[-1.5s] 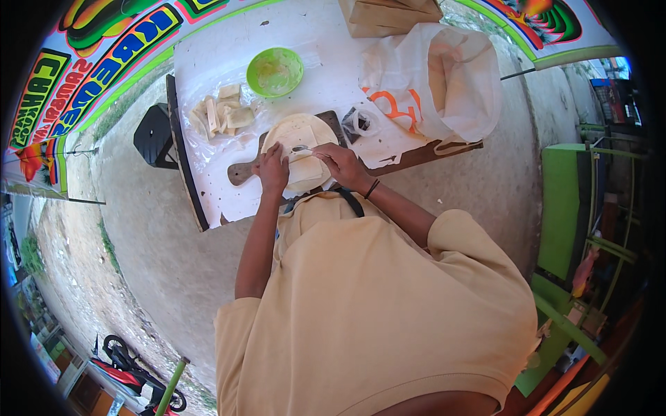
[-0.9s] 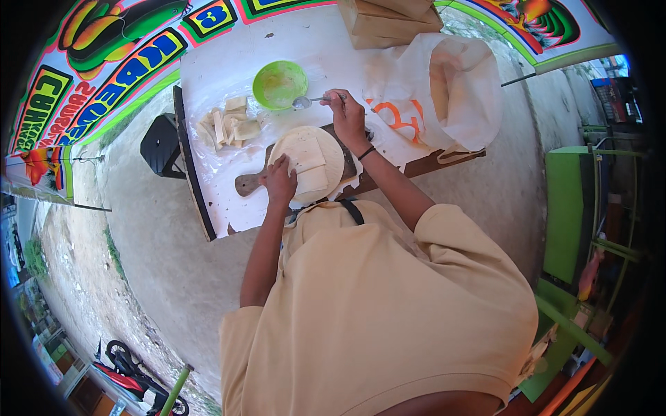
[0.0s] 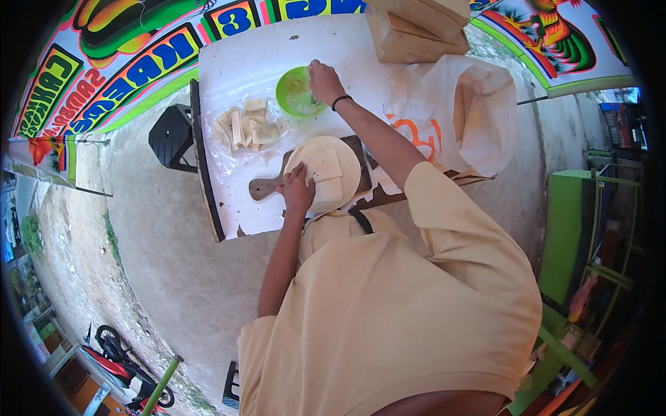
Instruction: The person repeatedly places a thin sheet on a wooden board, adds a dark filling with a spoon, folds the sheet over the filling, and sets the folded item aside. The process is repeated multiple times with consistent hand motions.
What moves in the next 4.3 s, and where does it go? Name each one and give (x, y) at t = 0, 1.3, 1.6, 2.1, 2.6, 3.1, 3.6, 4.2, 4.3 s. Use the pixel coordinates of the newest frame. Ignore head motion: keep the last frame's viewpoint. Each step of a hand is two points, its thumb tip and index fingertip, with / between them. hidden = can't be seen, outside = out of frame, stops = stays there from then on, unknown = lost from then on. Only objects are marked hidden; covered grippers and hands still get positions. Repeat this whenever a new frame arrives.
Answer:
metal spoon: (310, 85) (333, 165) (331, 172) (335, 182) (319, 98) (315, 102) stops
thin pale pastry wrapper: (327, 184) (327, 183) (328, 183) (327, 186) (327, 182) (322, 180) (323, 179) (317, 171) (317, 173)
left hand: (311, 183)/(303, 166) (309, 180)/(303, 163) (310, 179)/(304, 162) (310, 179)/(303, 162) (310, 187)/(311, 176) (306, 183)/(309, 177) (305, 187)/(308, 179) (306, 178)/(304, 167) (306, 181)/(305, 169)
right hand: (309, 69)/(312, 70) (345, 154)/(342, 156) (339, 167)/(337, 166) (345, 186)/(343, 182) (338, 93)/(340, 91) (339, 183)/(335, 173) (340, 174)/(331, 166) (332, 169)/(326, 161) (330, 173)/(324, 165)

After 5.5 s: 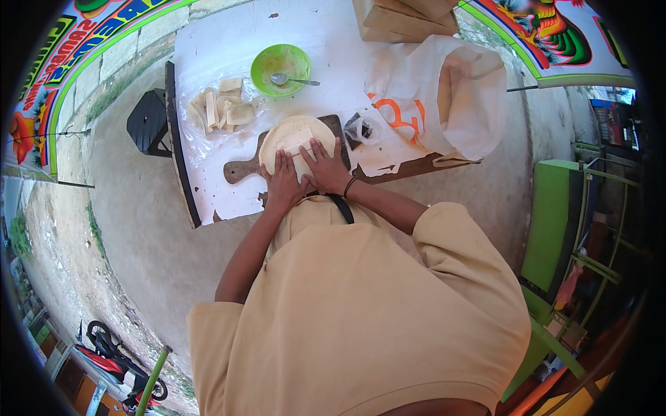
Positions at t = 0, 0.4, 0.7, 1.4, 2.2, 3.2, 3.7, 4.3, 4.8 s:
metal spoon: (292, 80) (292, 80) (292, 80) (292, 80) (292, 73) (295, 67) (290, 75) (320, 122) (316, 149)
thin pale pastry wrapper: (298, 153) (295, 152) (293, 149) (301, 165) stops
left hand: (301, 174)/(287, 154) (287, 162)/(283, 153) (283, 157)/(280, 154) (291, 175)/(288, 169) (293, 181)/(290, 174) (293, 183)/(290, 175) (292, 180)/(289, 174) (301, 182)/(290, 169) (306, 182)/(293, 165)
right hand: (306, 174)/(303, 147) (312, 154)/(304, 143) (310, 147)/(306, 144) (316, 116)/(332, 106) (305, 70)/(306, 71) (308, 59)/(309, 58) (305, 68)/(306, 69) (342, 116)/(338, 115) (328, 161)/(325, 155)

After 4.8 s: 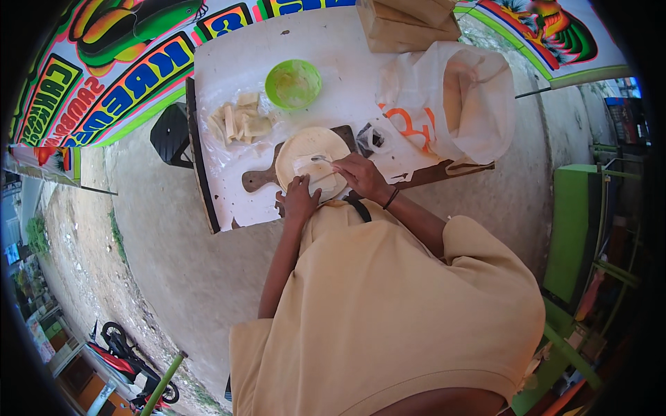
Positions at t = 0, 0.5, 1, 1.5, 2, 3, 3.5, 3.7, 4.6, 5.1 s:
metal spoon: (326, 160) (325, 161) (321, 160) (340, 150) (340, 127) (304, 95) stops
left hand: (319, 192)/(307, 176) (323, 190)/(310, 173) (324, 191)/(310, 173) (322, 192)/(309, 175) (318, 192)/(310, 175) (306, 185)/(307, 179) (307, 183)/(307, 175) (306, 177)/(304, 172) (300, 171)/(296, 167) (308, 182)/(306, 172)
right hand: (337, 172)/(334, 166) (340, 177)/(336, 170) (335, 167)/(332, 163) (356, 139)/(356, 141) (367, 118)/(363, 121) (333, 176)/(329, 169) (328, 172)/(325, 167) (322, 164)/(322, 161) (319, 161)/(320, 158) (317, 185)/(314, 167)

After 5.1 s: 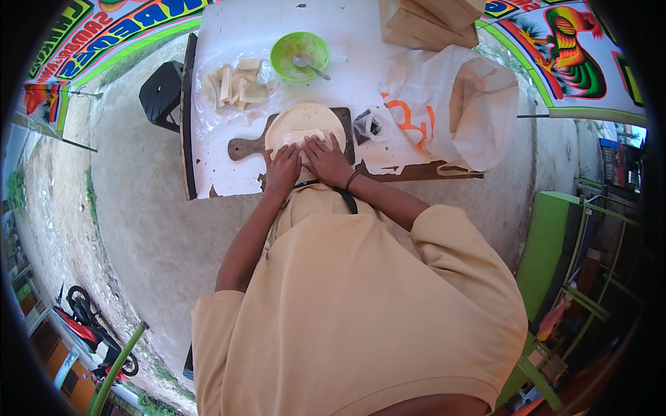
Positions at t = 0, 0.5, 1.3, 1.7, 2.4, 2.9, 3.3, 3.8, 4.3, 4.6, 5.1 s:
thin pale pastry wrapper: (302, 147) (302, 146) (300, 145) (307, 143) (234, 84) (228, 94) (228, 87) (229, 83) (224, 85) stops
left hand: (297, 159)/(297, 148) (300, 161)/(298, 149) (294, 153)/(292, 141) (296, 150)/(292, 135) (232, 95)/(233, 100) (230, 105)/(224, 111) (228, 98)/(226, 103) (228, 94)/(219, 94) (225, 94)/(221, 98) (231, 98)/(225, 99) (220, 100)/(211, 99)
right hand: (306, 163)/(306, 144) (308, 163)/(306, 143) (311, 156)/(310, 140) (318, 146)/(317, 137) (324, 149)/(325, 137) (324, 154)/(324, 145) (323, 155)/(322, 147) (321, 154)/(320, 147) (317, 153)/(316, 145) (319, 154)/(318, 147) (318, 152)/(319, 138)

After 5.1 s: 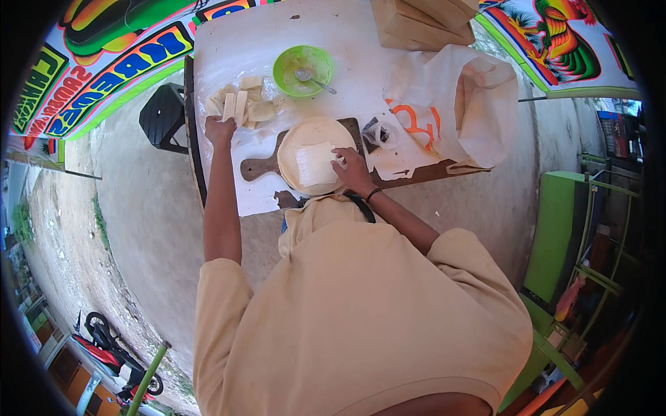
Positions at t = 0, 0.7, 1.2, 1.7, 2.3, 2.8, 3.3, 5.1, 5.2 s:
left hand: (225, 121)/(215, 120) (300, 157)/(289, 141) (296, 153)/(290, 145) (302, 159)/(290, 145) (314, 188)/(315, 174) (310, 184)/(309, 169) (310, 183)/(308, 166) (302, 177)/(295, 179) (302, 176)/(295, 178)
right hand: (330, 165)/(330, 150) (332, 147)/(332, 143) (377, 134)/(376, 134) (375, 128)/(374, 129) (335, 176)/(328, 166) (336, 174)/(335, 162) (336, 174)/(334, 165) (328, 167)/(334, 166) (327, 166)/(334, 165)

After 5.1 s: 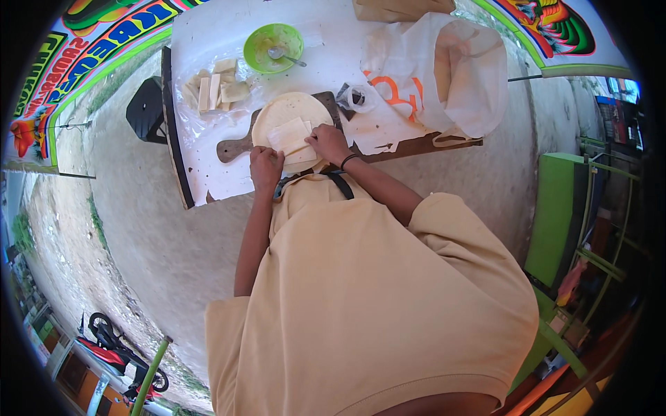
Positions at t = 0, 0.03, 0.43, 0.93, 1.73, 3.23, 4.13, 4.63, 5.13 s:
left hand: (281, 154)/(274, 156) (281, 153)/(275, 155) (288, 161)/(283, 158) (287, 156)/(281, 157) (285, 158)/(278, 158) (292, 161)/(291, 156) (294, 163)/(290, 154) (294, 161)/(282, 138) (293, 156)/(288, 146)
right hand: (307, 141)/(314, 140) (306, 140)/(314, 139) (309, 143)/(313, 139) (307, 136)/(315, 135) (306, 136)/(315, 136) (354, 95)/(355, 97) (365, 91)/(365, 89) (301, 136)/(301, 134) (299, 145)/(297, 145)

